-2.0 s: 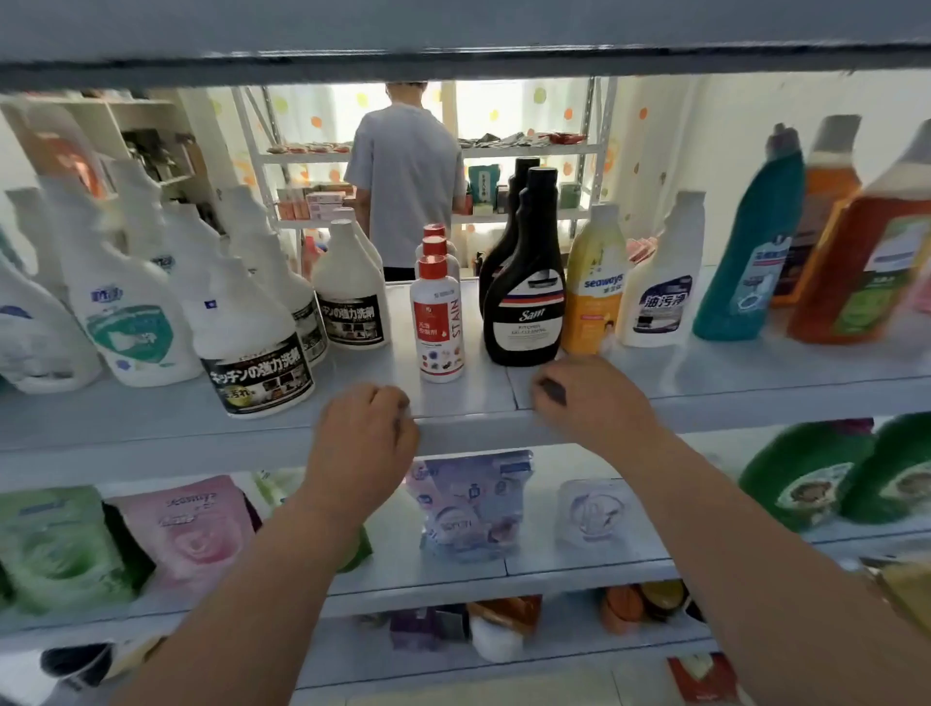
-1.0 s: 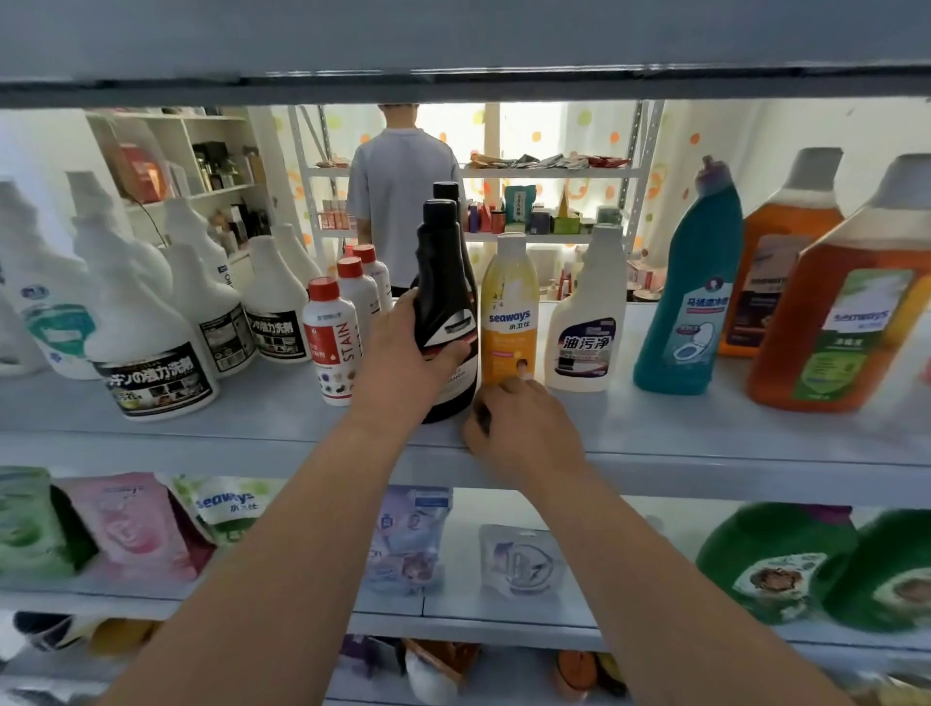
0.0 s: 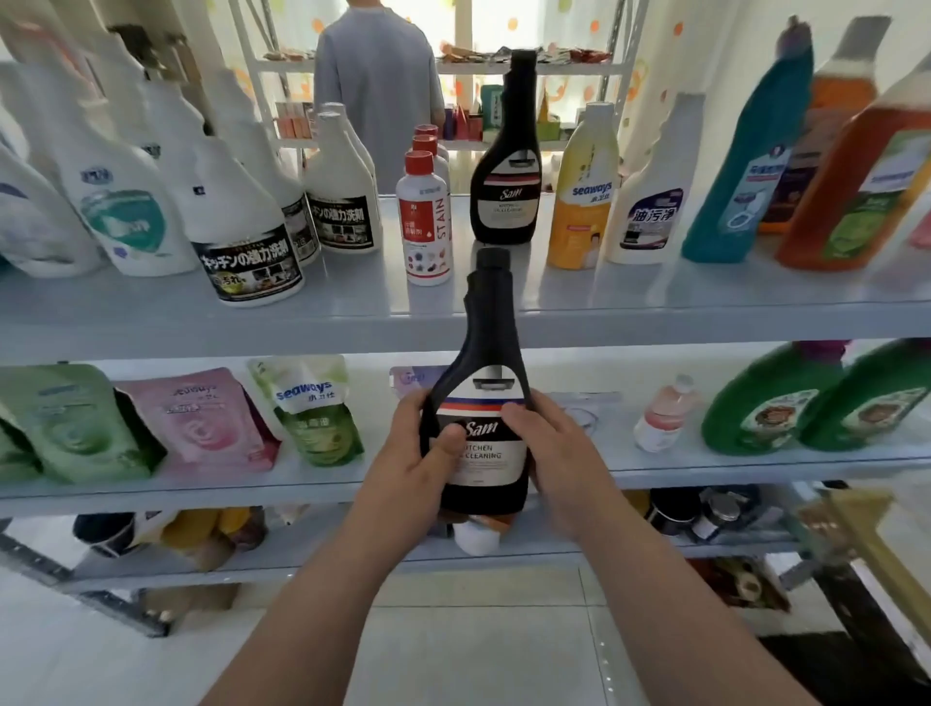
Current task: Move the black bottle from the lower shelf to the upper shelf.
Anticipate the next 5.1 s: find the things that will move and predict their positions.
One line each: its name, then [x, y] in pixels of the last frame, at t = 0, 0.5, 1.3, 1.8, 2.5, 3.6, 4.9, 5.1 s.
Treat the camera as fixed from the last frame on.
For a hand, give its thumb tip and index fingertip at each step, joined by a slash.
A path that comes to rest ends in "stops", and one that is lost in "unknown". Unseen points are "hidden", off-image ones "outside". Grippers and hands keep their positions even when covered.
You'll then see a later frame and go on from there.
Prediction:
black Sam cleaner bottle: [483, 400] [481, 491] [615, 525] [630, 518] [509, 501] [477, 405] [614, 201] [610, 201]
black Sam cleaner bottle: [509, 163] [509, 163] [509, 163] [509, 163] [509, 163] [509, 163] [526, 174] [516, 196]
left hand: [458, 419]/[455, 390] [492, 586]/[411, 446] [600, 552]/[627, 546] [657, 570]/[608, 512] [483, 570]/[463, 508] [433, 429]/[440, 378] [548, 199]/[514, 136] [527, 224]/[498, 148]
right hand: [496, 411]/[481, 389] [441, 553]/[460, 470] [635, 450]/[572, 472] [619, 486]/[617, 454] [551, 412]/[567, 455] [491, 379]/[483, 351] [591, 223]/[628, 162] [584, 223]/[626, 162]

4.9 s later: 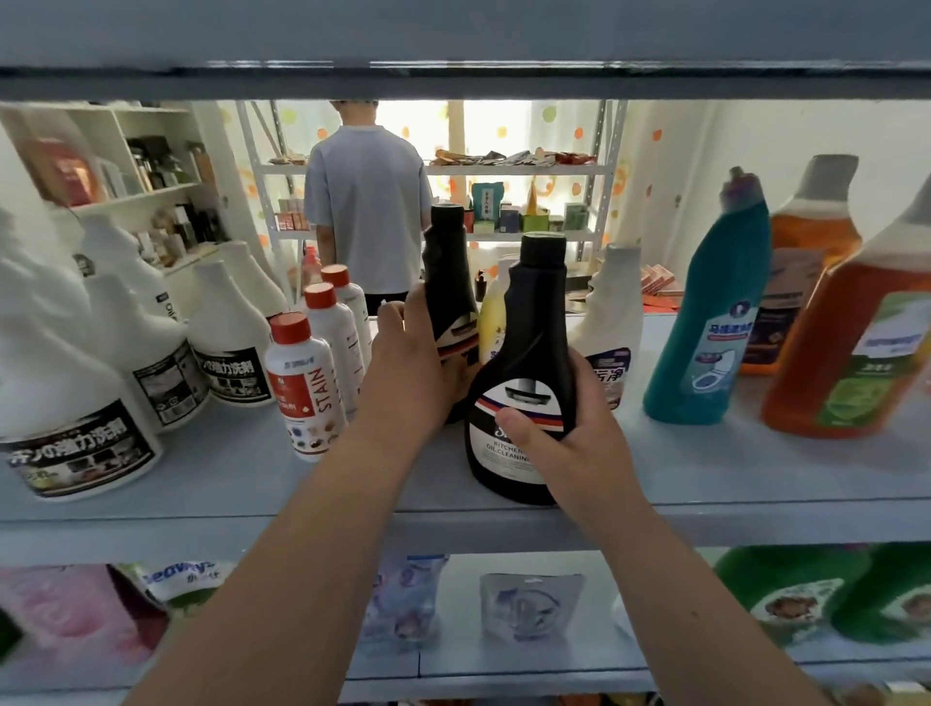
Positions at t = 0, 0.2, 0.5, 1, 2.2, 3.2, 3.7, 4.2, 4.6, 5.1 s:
black Sam cleaner bottle: [527, 386] [524, 384] [480, 379] [427, 355] [410, 305] stops
black Sam cleaner bottle: [452, 317] [430, 349] [353, 387] [272, 400] [280, 398] outside outside outside outside outside
left hand: [466, 356]/[424, 285] [434, 393]/[392, 308] [364, 437]/[308, 341] [294, 477]/[236, 388] [280, 472]/[256, 407] outside outside outside outside outside
right hand: [498, 412]/[535, 344] [492, 409]/[533, 345] [456, 419]/[506, 322] [420, 409]/[392, 323] [389, 480]/[404, 460] outside outside outside outside outside

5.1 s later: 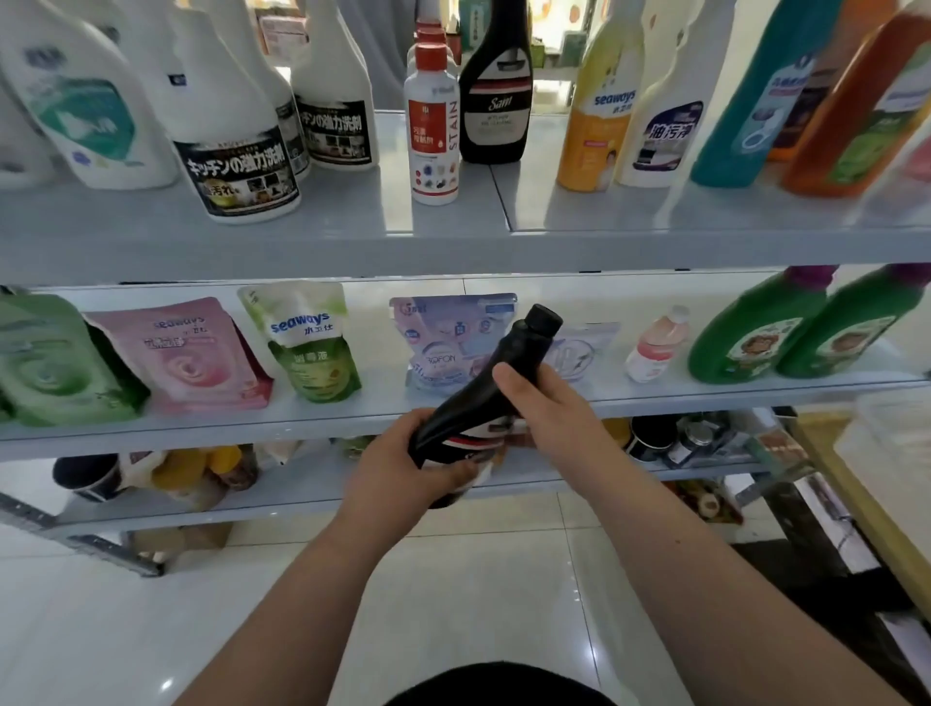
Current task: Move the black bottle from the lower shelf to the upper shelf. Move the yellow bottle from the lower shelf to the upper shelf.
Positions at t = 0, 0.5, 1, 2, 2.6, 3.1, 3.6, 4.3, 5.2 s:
black Sam cleaner bottle: [484, 408] [454, 426] [474, 375] [541, 103] [516, 91] [507, 95] stops
yellow Seaways bottle: [601, 99] [601, 99] [601, 99] [601, 99] [601, 99] [601, 99] [601, 99] [589, 103] [655, 262]
left hand: [479, 464]/[459, 416] [439, 478]/[435, 419] [434, 386]/[449, 372] [419, 207]/[405, 217] [415, 214]/[405, 218] [412, 216]/[403, 221] [588, 215]/[580, 174] [618, 157]/[560, 117] [671, 304]/[625, 246]
right hand: [494, 365]/[491, 357] [530, 317]/[540, 356] [478, 364]/[482, 341] [483, 164]/[562, 91] [465, 140]/[537, 98] [572, 216]/[575, 212] [657, 206]/[646, 206] [659, 204]/[652, 204] [685, 273]/[648, 268]

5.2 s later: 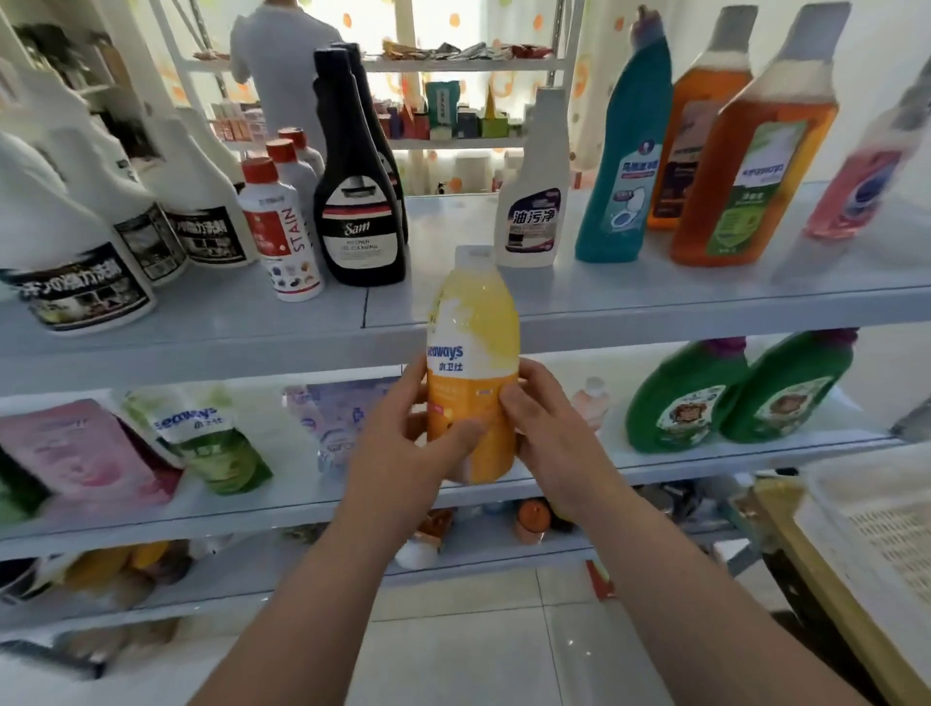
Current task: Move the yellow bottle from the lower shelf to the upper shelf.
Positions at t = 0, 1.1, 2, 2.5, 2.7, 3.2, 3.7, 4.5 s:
yellow Seaways bottle: [471, 367] [540, 492] [541, 475] [463, 515] [417, 565] [416, 449] [471, 236] [454, 203]
left hand: [477, 417]/[445, 349] [511, 477]/[579, 510] [562, 530]/[516, 478] [471, 587]/[433, 497] [417, 625]/[411, 530] [407, 512]/[382, 435] [422, 274]/[433, 237] [395, 311]/[392, 307]
right hand: [499, 379]/[486, 367] [552, 439]/[548, 475] [552, 432]/[545, 424] [495, 424]/[514, 460] [450, 441]/[478, 478] [403, 439]/[448, 367] [430, 266]/[487, 212] [421, 241]/[476, 203]

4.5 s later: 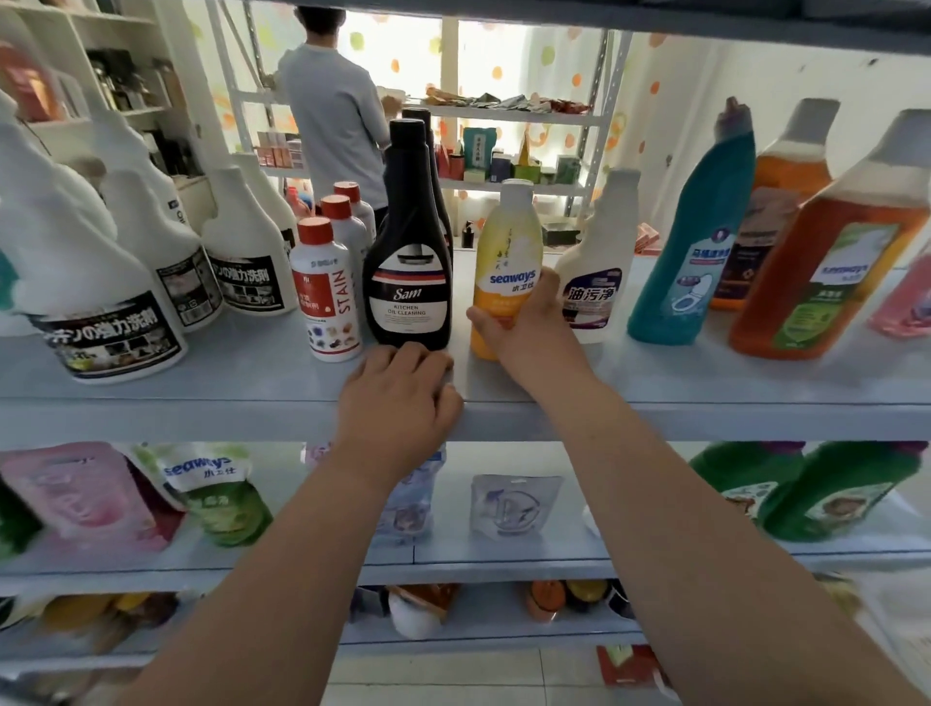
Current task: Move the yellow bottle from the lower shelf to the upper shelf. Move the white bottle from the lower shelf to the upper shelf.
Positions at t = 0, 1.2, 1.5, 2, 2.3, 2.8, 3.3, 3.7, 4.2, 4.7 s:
yellow Seaways bottle: [508, 272] [486, 273] stops
white degreaser bottle with purple label: [598, 265] [598, 265] [592, 264] [625, 304] [681, 379] [648, 522] [693, 663] [813, 705] outside outside
left hand: [439, 385]/[433, 375] [571, 364]/[558, 306] [602, 310]/[550, 253] [633, 345]/[585, 307] [697, 406]/[648, 366] [631, 582]/[570, 482] outside/[662, 645] outside/[835, 705] outside outside
right hand: [471, 309]/[531, 273] [638, 373]/[639, 367] [636, 370]/[637, 364] [656, 376]/[649, 372] [716, 406]/[673, 380] [647, 572]/[659, 512] [709, 633]/[700, 603] [787, 623]/[707, 637] [749, 643]/[725, 604] [701, 637]/[667, 637]

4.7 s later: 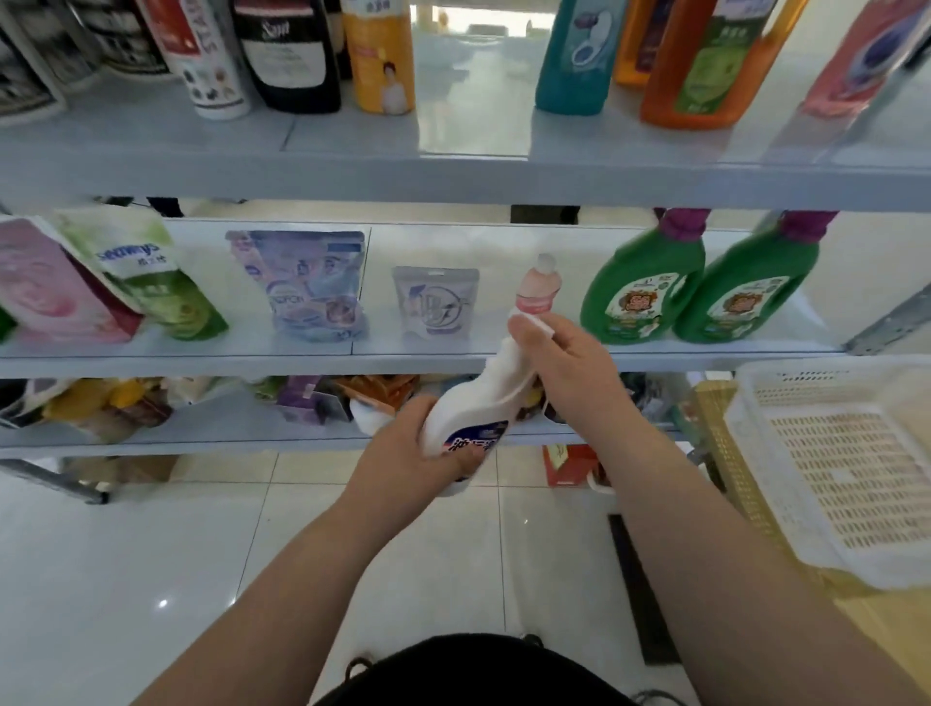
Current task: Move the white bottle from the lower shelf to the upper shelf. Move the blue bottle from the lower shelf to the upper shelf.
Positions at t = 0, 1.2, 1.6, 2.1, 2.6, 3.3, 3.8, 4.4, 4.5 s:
white degreaser bottle with purple label: [480, 408] [398, 195] [480, 5] [481, 11] outside stops
teal-blue toilet cleaner bottle: [582, 47] [582, 47] [582, 47] [582, 47] [582, 47] [582, 47] outside outside [619, 9]
left hand: [485, 448]/[458, 410] [344, 207]/[404, 223] [406, 31]/[454, 35] [402, 126]/[389, 117] [400, 128]/[389, 95] [448, 136]/[439, 153] [604, 73]/[564, 5] [626, 106]/[596, 42] [629, 112]/[606, 52]
right hand: [512, 319]/[504, 342] [352, 259]/[423, 178] [420, 84]/[495, 7] [432, 76]/[500, 16] [419, 59]/[490, 31] [577, 141]/[569, 132] [614, 135]/[610, 134] [635, 118]/[642, 72] [629, 136]/[628, 82]

